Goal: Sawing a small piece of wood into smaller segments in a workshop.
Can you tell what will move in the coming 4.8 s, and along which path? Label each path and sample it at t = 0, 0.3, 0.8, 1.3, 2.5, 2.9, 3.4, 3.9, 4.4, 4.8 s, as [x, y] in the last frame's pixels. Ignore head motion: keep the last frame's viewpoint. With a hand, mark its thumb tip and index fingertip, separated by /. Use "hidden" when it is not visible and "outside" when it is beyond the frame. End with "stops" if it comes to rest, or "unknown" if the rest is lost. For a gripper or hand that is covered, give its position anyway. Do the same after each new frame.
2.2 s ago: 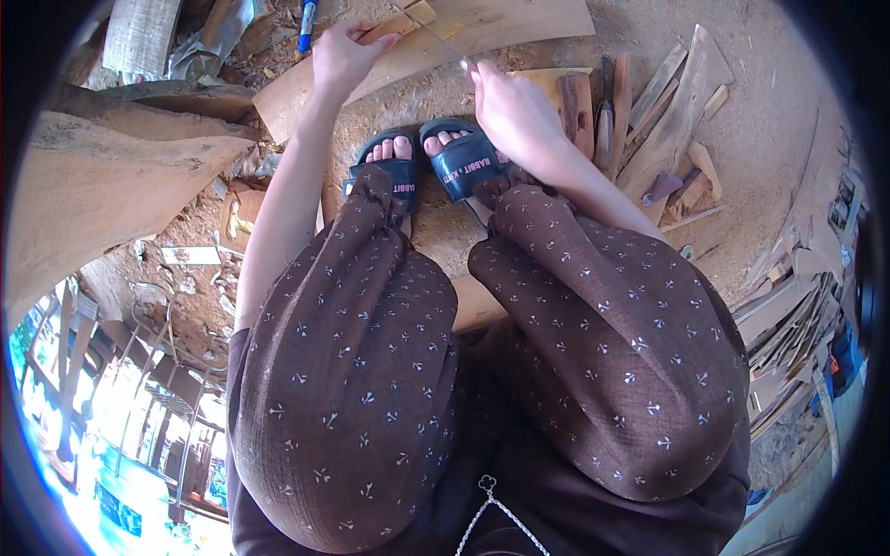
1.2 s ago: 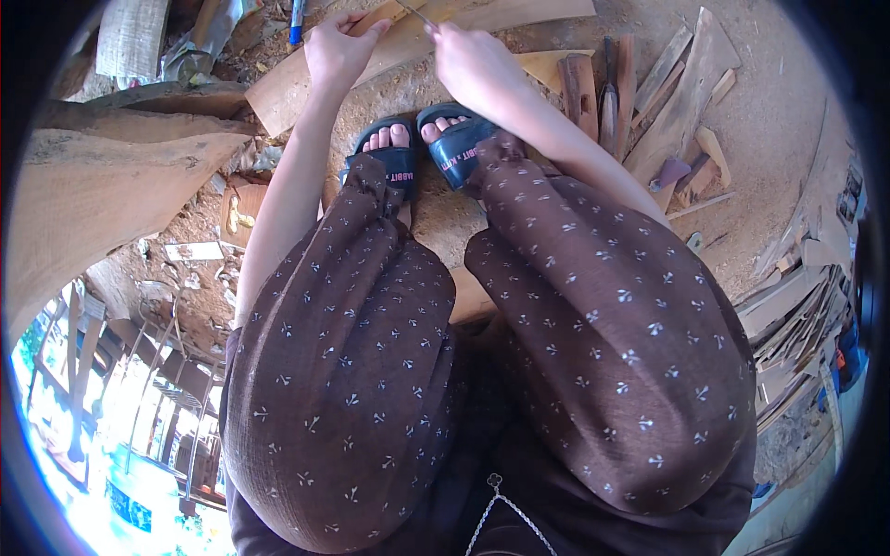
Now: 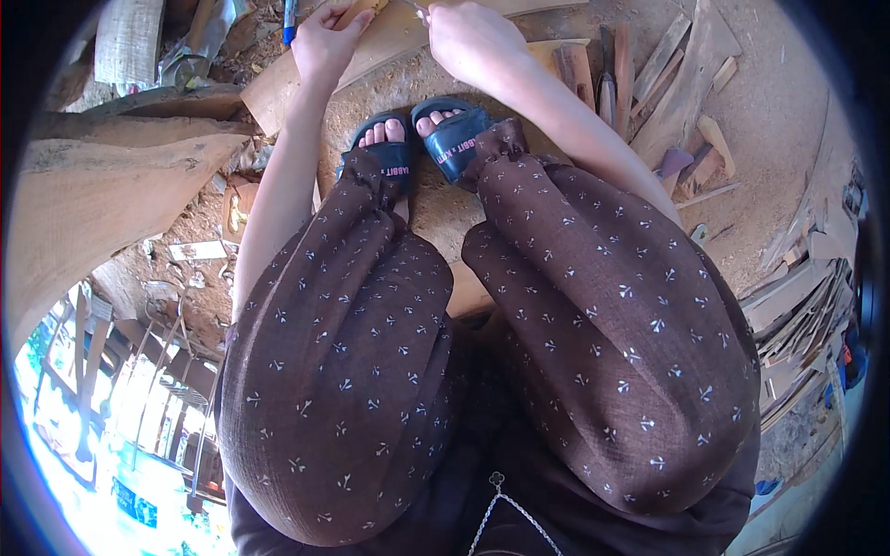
small hand saw with reddish handle: [414, 8] [440, 29] [417, 10] [462, 42] [402, 7] [452, 40] [412, 9] [420, 12] [462, 44] [455, 30]
right hand: [443, 25]/[449, 28] [477, 63]/[480, 61] [438, 27]/[446, 31] [498, 82]/[503, 83] [417, 17]/[420, 17] [489, 83]/[493, 79] [430, 28]/[432, 27] [442, 35]/[446, 36] [500, 84]/[503, 83] [492, 60]/[502, 65]

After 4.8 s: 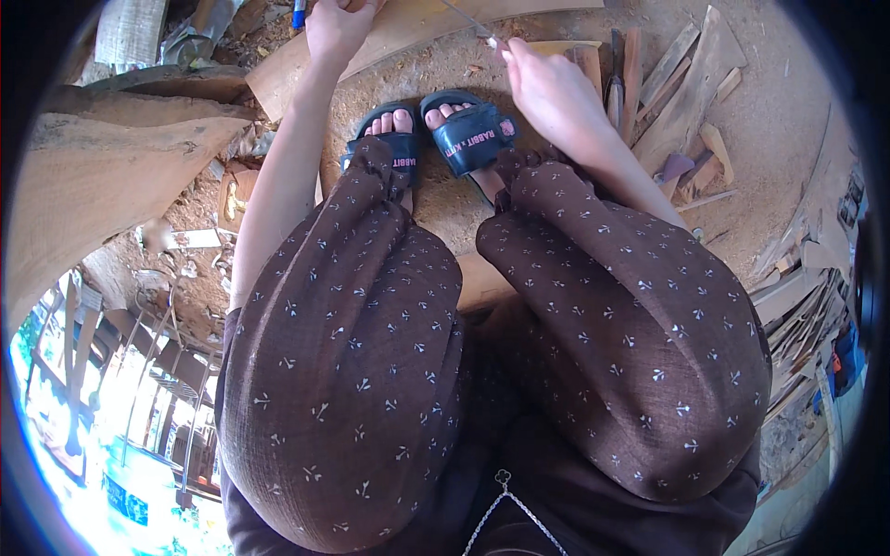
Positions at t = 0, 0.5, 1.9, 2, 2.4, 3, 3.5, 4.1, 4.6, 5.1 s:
small hand saw with reddish handle: [474, 24] [426, 0] [443, 8] [443, 9] [449, 8] [491, 35] outside [436, 1] [466, 17] [466, 20]
small light wood block: [360, 3] [361, 0] [373, 3] [372, 5] [377, 2] [382, 3] stops
right hand: [510, 56]/[518, 61] [442, 4]/[449, 14] [473, 44]/[479, 42] [476, 45]/[481, 44] [478, 35]/[484, 38] [534, 79]/[536, 77] [462, 29]/[471, 30] [465, 25]/[473, 28] [501, 58]/[506, 57] [502, 62]/[506, 66]

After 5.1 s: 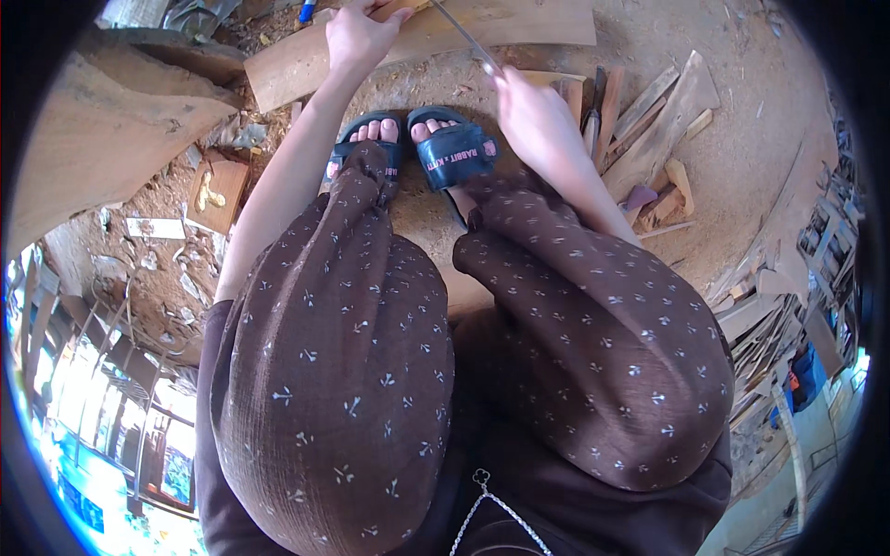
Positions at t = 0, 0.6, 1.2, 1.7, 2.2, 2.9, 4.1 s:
small hand saw with reddish handle: [471, 42] [450, 10] [551, 23] [495, 38] [491, 41] [474, 52] [448, 37]
small light wood block: [395, 8] [385, 6] [414, 10] [409, 7] [409, 8] [406, 15] [411, 15]
left hand: [406, 10]/[380, 3] [401, 6]/[384, 2] [413, 28]/[405, 7] [408, 23]/[396, 3] [411, 16]/[396, 6] [400, 29]/[391, 7] [408, 37]/[398, 12]
right hand: [499, 86]/[500, 90] [473, 34]/[476, 40] [559, 64]/[551, 70] [520, 84]/[521, 87] [517, 86]/[519, 88] [509, 96]/[516, 99] [471, 73]/[478, 74]

